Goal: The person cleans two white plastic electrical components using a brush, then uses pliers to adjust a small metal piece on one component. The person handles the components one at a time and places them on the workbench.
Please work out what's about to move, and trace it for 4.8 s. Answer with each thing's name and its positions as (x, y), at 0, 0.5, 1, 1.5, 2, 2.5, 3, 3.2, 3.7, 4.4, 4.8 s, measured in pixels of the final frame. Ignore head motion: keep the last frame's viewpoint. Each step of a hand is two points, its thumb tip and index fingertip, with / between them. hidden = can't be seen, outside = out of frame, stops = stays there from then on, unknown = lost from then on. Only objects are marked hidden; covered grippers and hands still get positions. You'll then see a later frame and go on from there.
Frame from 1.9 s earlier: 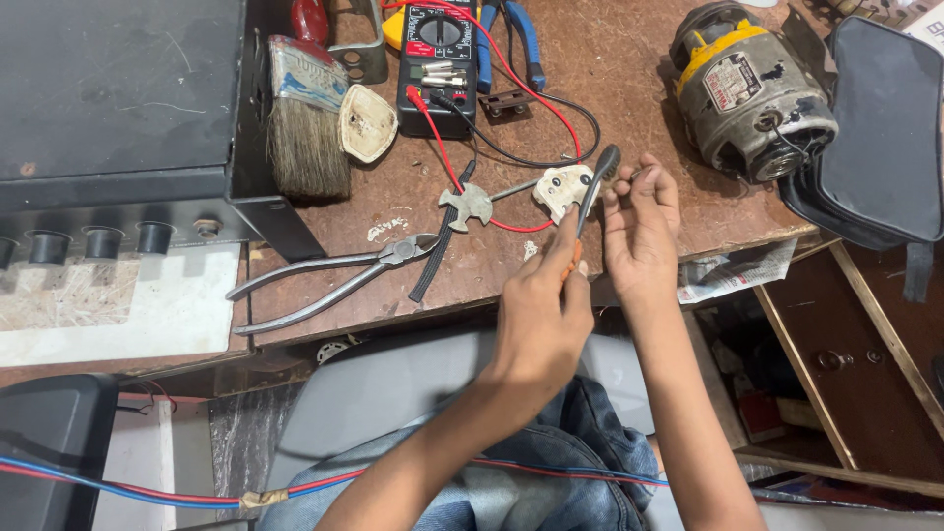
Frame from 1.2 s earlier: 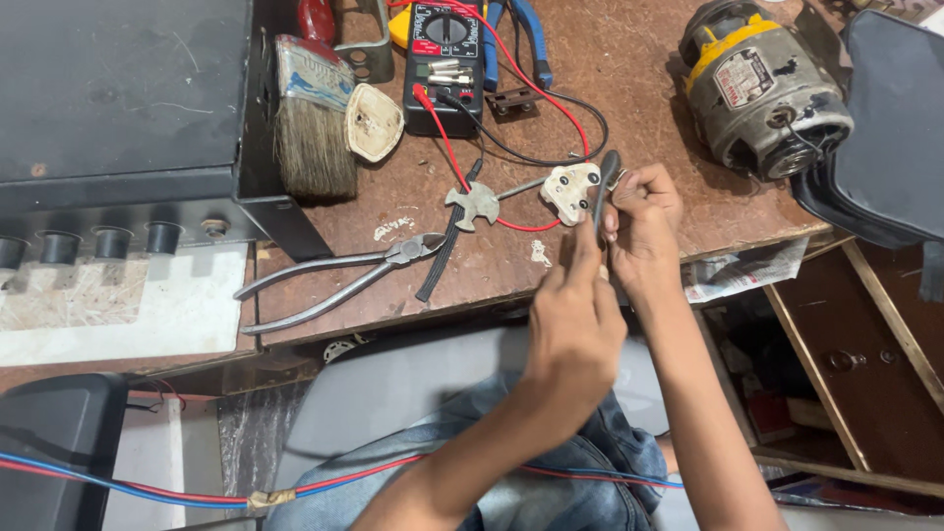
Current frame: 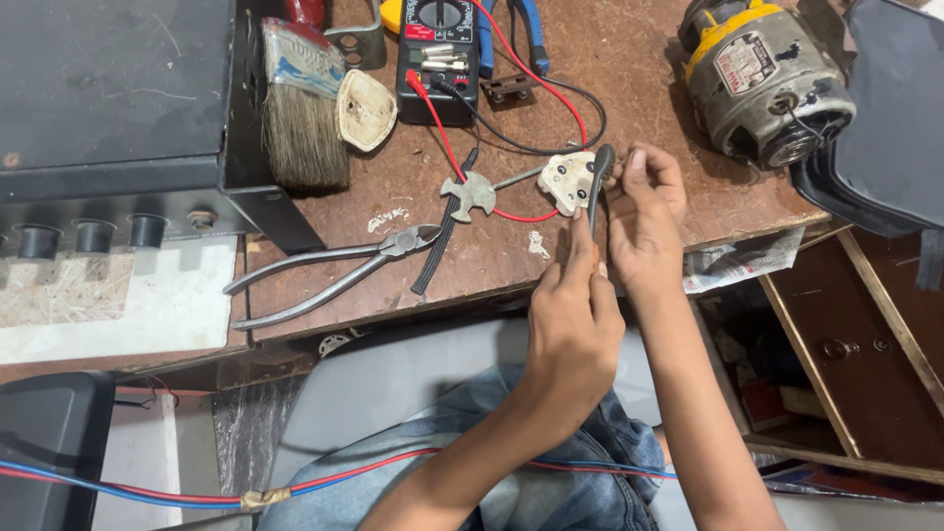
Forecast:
orange and black toothbrush: (592, 214) (579, 201) (599, 208) (588, 202) (575, 209) (575, 196) (573, 204) (577, 202) (590, 207) (597, 217) (621, 217)
metal plug pin: (621, 159) (621, 151) (630, 157) (616, 162) (600, 172) (602, 168) (598, 169) (603, 168) (626, 164) stops
left hand: (598, 275)/(579, 209) (584, 258)/(566, 194) (603, 270)/(581, 204) (589, 275)/(569, 210) (580, 289)/(562, 216) (579, 271)/(559, 196) (580, 282)/(555, 205) (583, 284)/(558, 213) (601, 260)/(578, 190) (618, 279)/(593, 234) (644, 271)/(625, 223)
right hand: (637, 155)/(638, 147) (622, 158)/(622, 137) (625, 161)/(629, 158) (609, 165)/(617, 159) (593, 173)/(603, 166) (599, 165)/(606, 161) (593, 173)/(602, 174) (603, 169)/(611, 170) (625, 174)/(629, 167) (608, 176)/(629, 181) (618, 178)/(642, 180)

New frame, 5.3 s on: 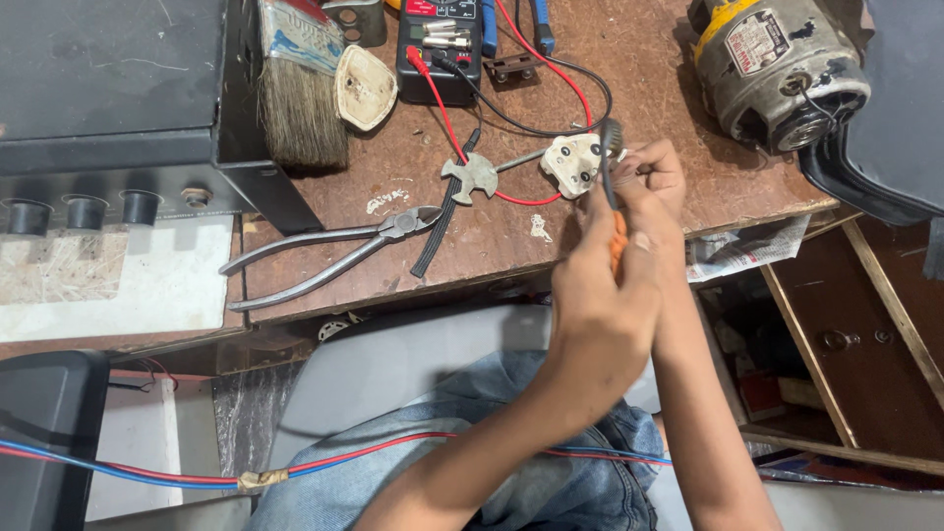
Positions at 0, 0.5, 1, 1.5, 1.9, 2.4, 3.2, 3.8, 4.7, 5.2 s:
orange and black toothbrush: (609, 192) (581, 159) (603, 144) (578, 51) (629, 92) stops
white plastic plug base with holes: (572, 164) (572, 164) (572, 164) (572, 164) (581, 158) (588, 135) (600, 137) (600, 146) (603, 151) (587, 143)
metal plug pin: (621, 155) (625, 146) (650, 140) (643, 139) (648, 134) (636, 139) (625, 153) hidden hidden hidden
left hand: (640, 235)/(617, 182) (585, 229)/(565, 175) (593, 208)/(590, 161) (594, 96)/(606, 15) (584, 203)/(577, 155) (591, 183)/(589, 137) (593, 185)/(599, 136) (597, 190)/(604, 143) (598, 195)/(605, 147) (585, 188)/(589, 144)
right hand: (611, 166)/(633, 167) (629, 147)/(626, 147) (647, 154)/(655, 150) (647, 146)/(656, 128) (655, 148)/(662, 132) (643, 157)/(651, 139) (629, 160)/(633, 145) (628, 162)/(638, 141) (627, 162)/(644, 139) (642, 150)/(634, 140)

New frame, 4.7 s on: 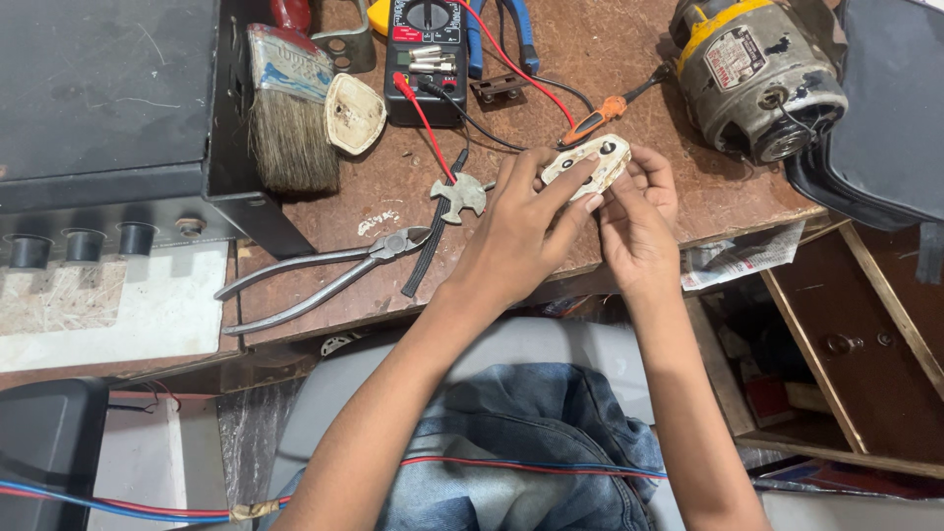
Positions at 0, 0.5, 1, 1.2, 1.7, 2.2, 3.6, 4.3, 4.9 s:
white plastic plug base with holes: (588, 167) (570, 161) (565, 168) (566, 169) (571, 178) (554, 185) (550, 189) (549, 188) (564, 192)
left hand: (590, 207)/(595, 160) (578, 201)/(579, 157) (567, 210)/(572, 164) (564, 214)/(575, 166) (544, 175)/(558, 137) (417, 67)/(441, 27) (408, 79)/(419, 25) (423, 50)/outside (562, 162)/(586, 119)
right hand: (619, 172)/(636, 149) (634, 161)/(626, 150) (593, 175)/(614, 146) (593, 177)/(616, 149) (592, 175)/(609, 154) (584, 183)/(600, 161) (579, 187)/(610, 168) (580, 184)/(609, 165) (588, 178)/(605, 154)

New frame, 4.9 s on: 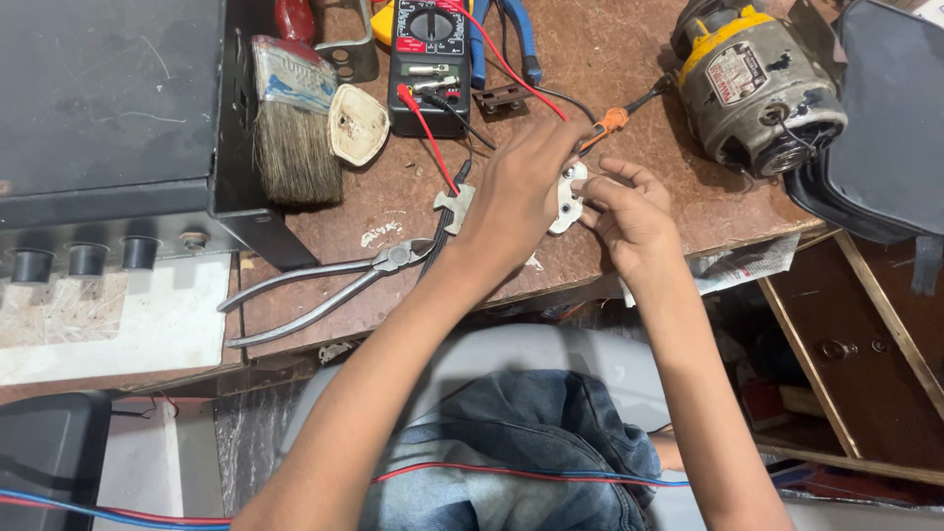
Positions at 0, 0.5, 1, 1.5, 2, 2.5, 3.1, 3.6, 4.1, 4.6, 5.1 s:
left hand: (563, 170)/(587, 128) (555, 184)/(583, 152) (556, 191)/(590, 159) (566, 188)/(591, 154) (576, 180)/(585, 139) (573, 176)/(575, 127) (585, 169)/(571, 161) (572, 168)/(578, 127) (578, 176)/(579, 140) (574, 174)/(590, 121) (575, 180)/(601, 137)

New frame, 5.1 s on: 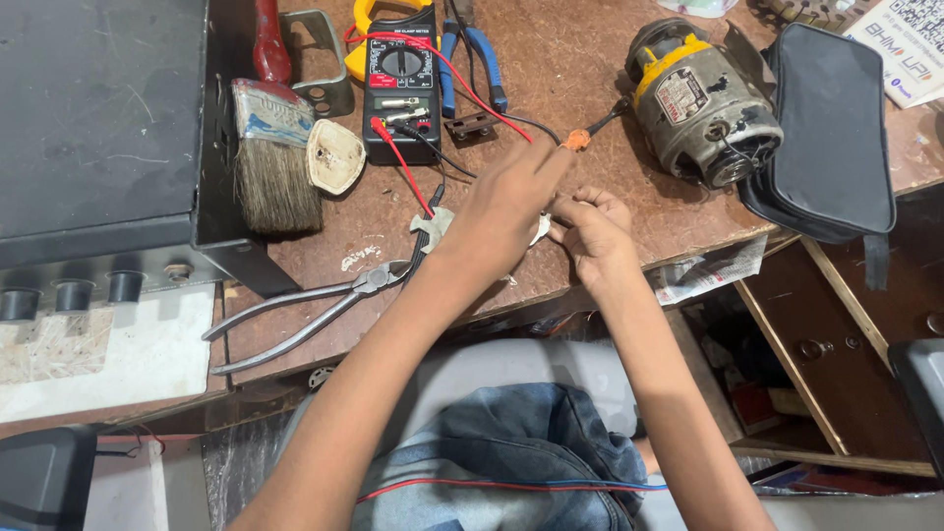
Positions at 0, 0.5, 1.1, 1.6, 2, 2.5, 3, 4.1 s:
white plastic plug base with holes: (541, 224) (537, 225) (537, 222) (539, 218) (538, 218) (537, 230) (597, 207) (582, 216)
left hand: (549, 198)/(569, 157) (541, 208)/(563, 176) (535, 200)/(563, 147) (535, 197)/(553, 144) (532, 199)/(552, 136) (529, 203)/(541, 181) (573, 175)/(571, 158) (551, 193)/(557, 180)
right hand: (550, 196)/(571, 186) (549, 193)/(571, 180) (549, 196)/(573, 183) (548, 194)/(577, 182) (550, 194)/(578, 180) (544, 207)/(563, 186) (608, 161)/(582, 167) (604, 173)/(576, 183)

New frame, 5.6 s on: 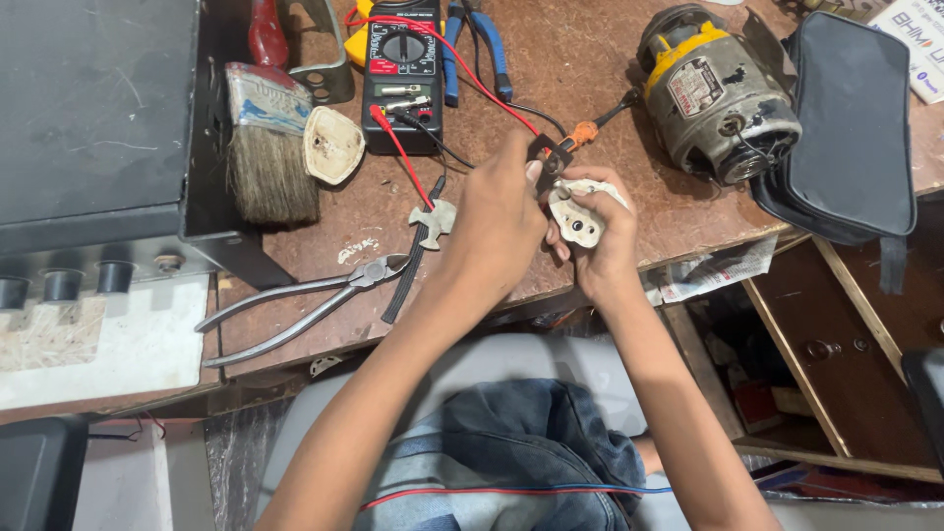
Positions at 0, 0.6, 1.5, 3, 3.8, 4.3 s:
dark brown flat bracket tool: (550, 161) (554, 158) (553, 165) (549, 178) (552, 184) (559, 186)
left hand: (533, 177)/(526, 165) (540, 197)/(536, 162) (543, 206)/(534, 168) (525, 204)/(529, 176) (531, 201)/(536, 176) (538, 201)/(546, 174)

